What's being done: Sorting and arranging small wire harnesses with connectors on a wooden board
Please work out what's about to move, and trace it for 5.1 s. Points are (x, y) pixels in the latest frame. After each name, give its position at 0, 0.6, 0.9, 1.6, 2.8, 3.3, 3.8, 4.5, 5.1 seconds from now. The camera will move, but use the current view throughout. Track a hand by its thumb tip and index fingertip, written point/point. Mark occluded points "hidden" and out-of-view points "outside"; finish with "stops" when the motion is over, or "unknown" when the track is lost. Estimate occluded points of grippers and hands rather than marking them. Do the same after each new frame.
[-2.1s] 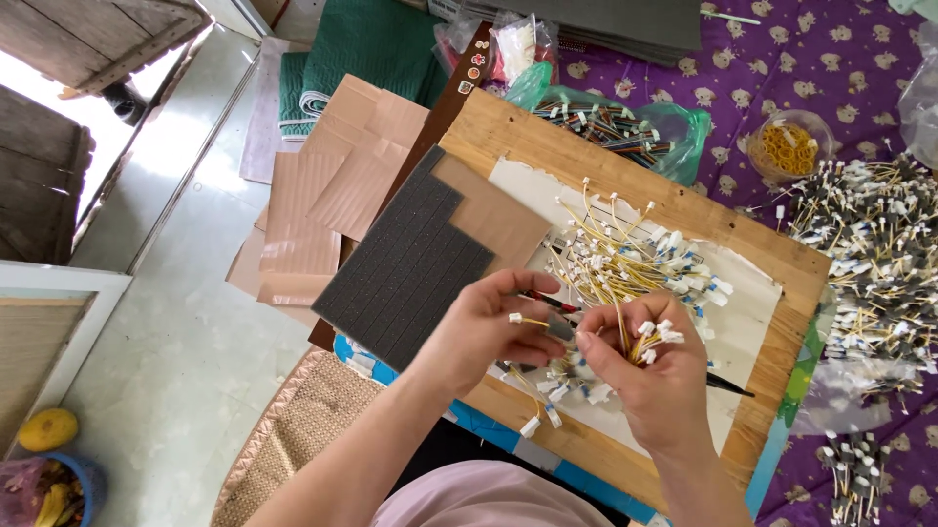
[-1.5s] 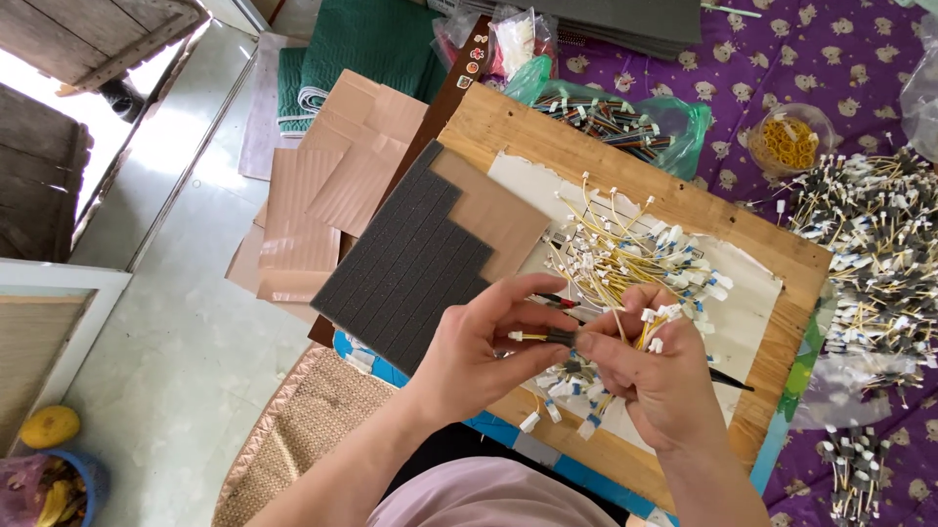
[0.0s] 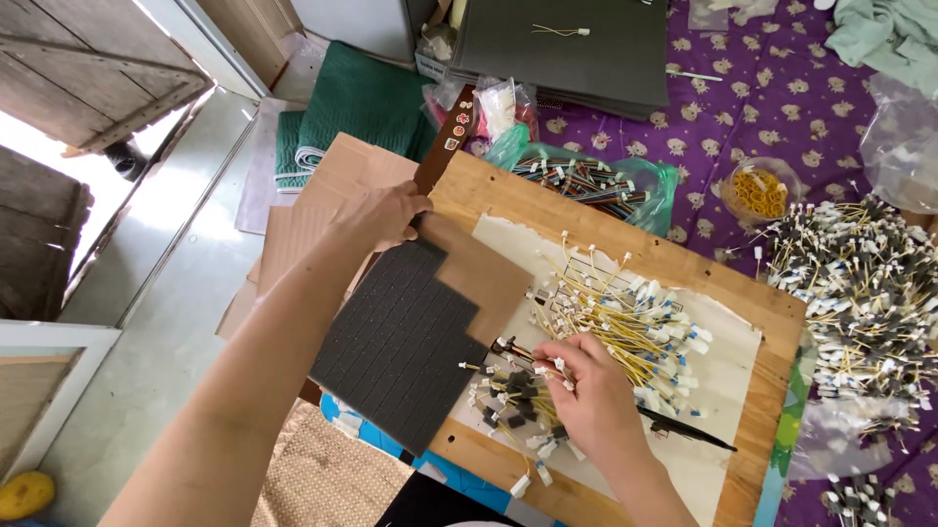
bunch of yellow wire harnesses with white connectors: (557, 369) (556, 372) (558, 374) (559, 372) (576, 372) (587, 413) (585, 411) (588, 424) (613, 387)
small dark foam strip: (418, 221) (411, 218) (409, 215) (402, 206) (533, 367) (532, 400) (534, 397) (528, 406) hidden
left hand: (416, 235)/(428, 208) (413, 237)/(387, 201) (403, 239)/(426, 196) (409, 235)/(400, 219) (524, 367)/(511, 376) (536, 419)/(534, 386) (523, 406)/(527, 344) (536, 422)/(534, 361) (549, 396)/(544, 395)
right hand: (552, 376)/(538, 354) (540, 373)/(534, 361) (540, 375)/(534, 365) (540, 375)/(535, 362) (551, 370)/(552, 361) (556, 410)/(551, 407) (551, 412)/(555, 415) (553, 420)/(550, 419) (613, 357)/(570, 363)

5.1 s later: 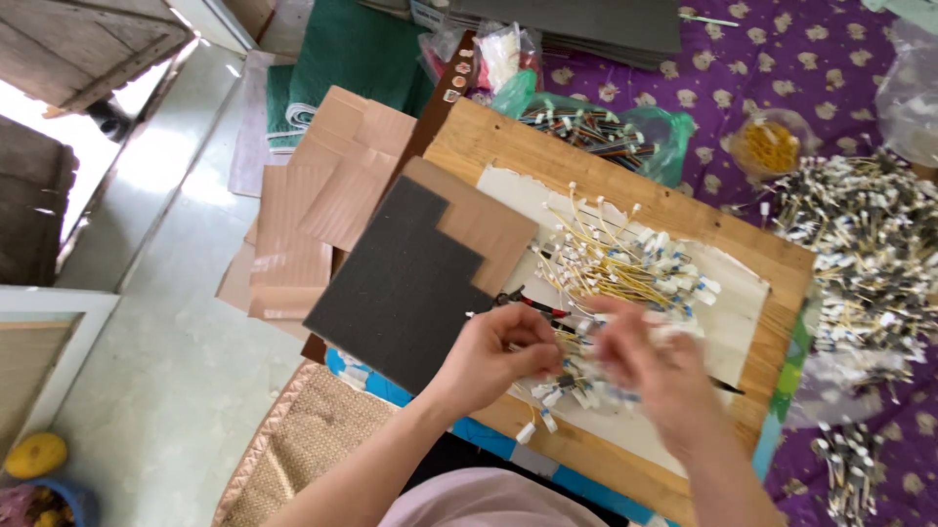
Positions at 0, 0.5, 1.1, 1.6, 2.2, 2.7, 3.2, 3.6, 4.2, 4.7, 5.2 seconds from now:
bunch of yellow wire harnesses with white connectors: (623, 340) (610, 344) (565, 301) (603, 303) (564, 295) (572, 302) (579, 309) (582, 309) (583, 311) (585, 313) (609, 336)
small dark foam strip: hidden hidden hidden hidden hidden hidden (460, 254) (520, 323) (528, 326) (532, 318) (535, 337)
left hand: (558, 349)/(553, 349) (546, 340)/(533, 333) (524, 285)/(517, 270) (530, 301)/(535, 286) (495, 290)/(498, 283) (442, 278)/(471, 262) (467, 282)/(455, 256) (512, 342)/(506, 325) (522, 338)/(514, 334) (539, 305)/(524, 311) (499, 288)/(560, 322)
right hand: (624, 308)/(579, 317) (582, 356)/(572, 327) (555, 313)/(552, 317) (572, 296)/(574, 293) (537, 320)/(550, 312) (544, 319)/(546, 312) (546, 314)/(550, 299) (552, 317)/(549, 299) (553, 316)/(549, 305) (550, 323)/(557, 304) (558, 347)/(564, 337)

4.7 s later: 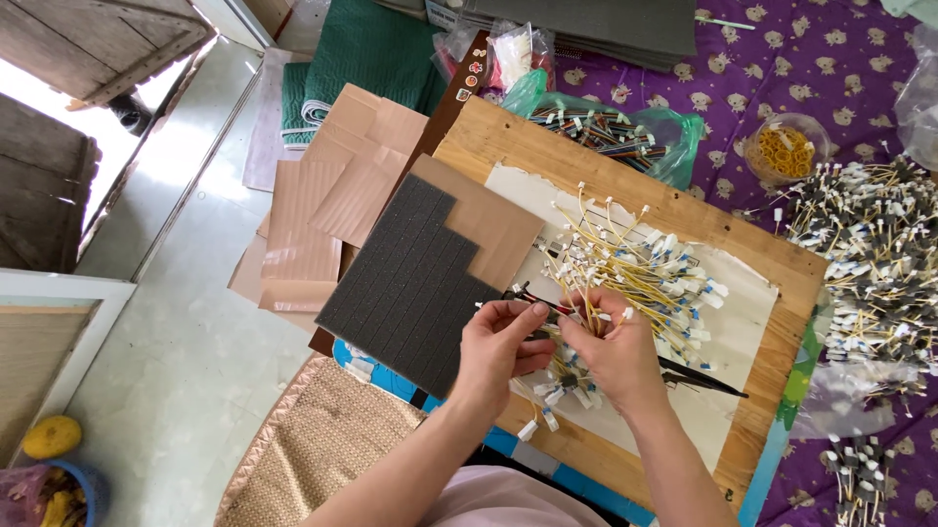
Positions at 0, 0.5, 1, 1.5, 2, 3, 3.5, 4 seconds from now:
bunch of yellow wire harnesses with white connectors: (592, 315) (616, 337) (626, 358) (622, 352) (692, 346) (569, 289) (550, 292) (593, 303)
small dark foam strip: (539, 318) (542, 336) (553, 341) (550, 345) hidden hidden hidden hidden
small dark foam strip: hidden hidden hidden hidden hidden (435, 216) (469, 261) (516, 324)
left hand: (547, 305)/(532, 311) (507, 286)/(567, 322) (539, 342)/(559, 324) (552, 369)/(559, 286) (539, 341)/(538, 328) (444, 226)/(436, 203) (451, 270)/(443, 233) (507, 335)/(498, 327)
right hand: (557, 323)/(564, 305) (564, 347)/(571, 337) (581, 359)/(579, 354) (571, 357)/(571, 360) (709, 301)/(678, 304) (532, 298)/(539, 281) (536, 298)/(546, 290) (559, 298)/(559, 301)

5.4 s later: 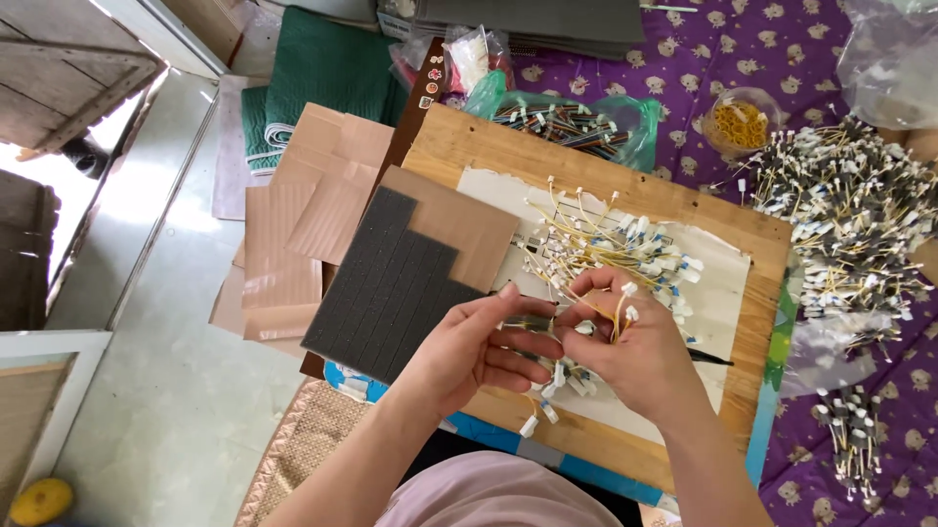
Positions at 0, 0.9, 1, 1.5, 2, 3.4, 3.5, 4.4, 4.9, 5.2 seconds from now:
bunch of yellow wire harnesses with white connectors: (611, 316) (620, 330) (622, 335) (594, 363) (589, 341) (563, 299) (577, 301) (582, 307) (610, 317) (618, 355)
small dark foam strip: (536, 324) (539, 318) (542, 320) (524, 345) (524, 341) hidden hidden hidden hidden hidden
small dark foam strip: hidden hidden hidden hidden hidden (399, 219) (395, 226) (524, 317) (531, 328) (546, 338)
left hand: (514, 288)/(556, 308) (544, 328)/(533, 291) (519, 306)/(537, 290) (519, 330)/(536, 305) (519, 314)/(539, 274) (402, 234)/(401, 213) (405, 227)/(394, 212) (518, 328)/(510, 325) (479, 293)/(536, 319) (495, 297)/(517, 340)
right hand: (559, 332)/(563, 328) (557, 336)/(558, 330) (564, 333)/(567, 328) (548, 355)/(546, 353) (546, 350)/(544, 346) (535, 316)/(534, 300) (540, 316)/(542, 293) (546, 315)/(535, 308) (558, 320)/(549, 318) (577, 336)/(570, 333)

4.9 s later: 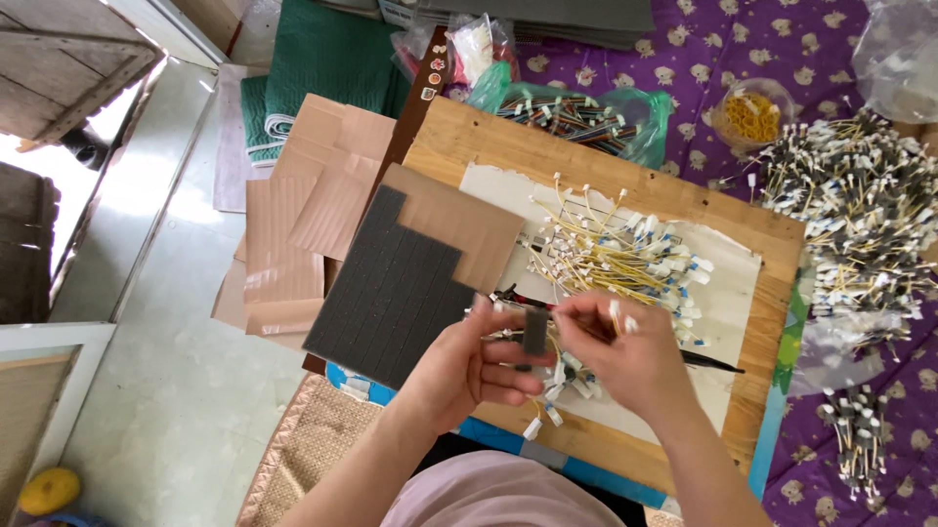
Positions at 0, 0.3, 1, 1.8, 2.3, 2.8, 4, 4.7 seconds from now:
bunch of yellow wire harnesses with white connectors: (617, 322) (625, 363) (634, 379) (685, 317) (569, 305) (544, 299) (549, 301) (552, 281)
small dark foam strip: (535, 332) (551, 344) (549, 337) hidden hidden hidden hidden hidden
small dark foam strip: hidden hidden hidden hidden (400, 208) (388, 218) (439, 262) (475, 236)
left hand: (482, 296)/(540, 322) (498, 301)/(521, 345) (543, 339)/(542, 297) (536, 340)/(519, 336) (385, 223)/(403, 187) (392, 229)/(387, 204) (439, 275)/(420, 269) (494, 276)/(464, 248)
right hand: (563, 324)/(553, 322) (583, 342)/(575, 340) (574, 354)/(567, 354) (669, 286)/(628, 281) (567, 316)/(552, 301) (539, 317)/(548, 308) (522, 305)/(519, 297) (528, 279)/(528, 277)

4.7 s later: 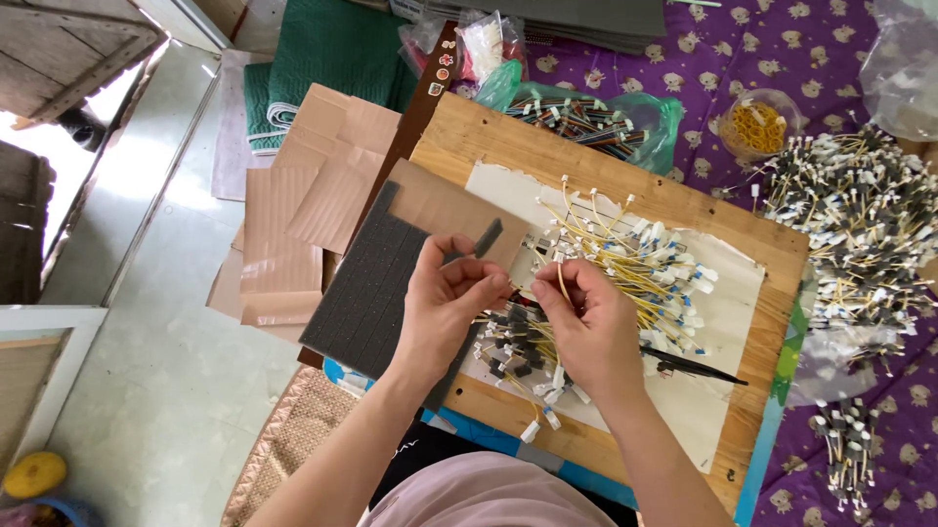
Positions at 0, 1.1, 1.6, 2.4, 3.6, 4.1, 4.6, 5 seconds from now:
bunch of yellow wire harnesses with white connectors: (563, 288) (583, 305) (585, 304) (619, 337) hidden hidden hidden hidden
small dark foam strip: (487, 239) (538, 318) (538, 318) (558, 345) hidden hidden hidden hidden
small dark foam strip: hidden (392, 196) (392, 196) (392, 196) (392, 196) (395, 195) (402, 200) (409, 206)
left hand: (504, 280)/(475, 251) (529, 331)/(524, 328) (537, 309)/(528, 319) (564, 354)/(574, 313) (531, 352)/(530, 321) (390, 212)/(411, 180) (393, 220)/(376, 193) (405, 206)/(388, 211)
right hand: (539, 285)/(539, 283) (556, 324)/(559, 315) (555, 329)/(558, 321) (581, 348)/(582, 355) (583, 318)/(601, 274) (536, 312)/(534, 314) (557, 324)/(555, 302) (560, 325)/(553, 307)

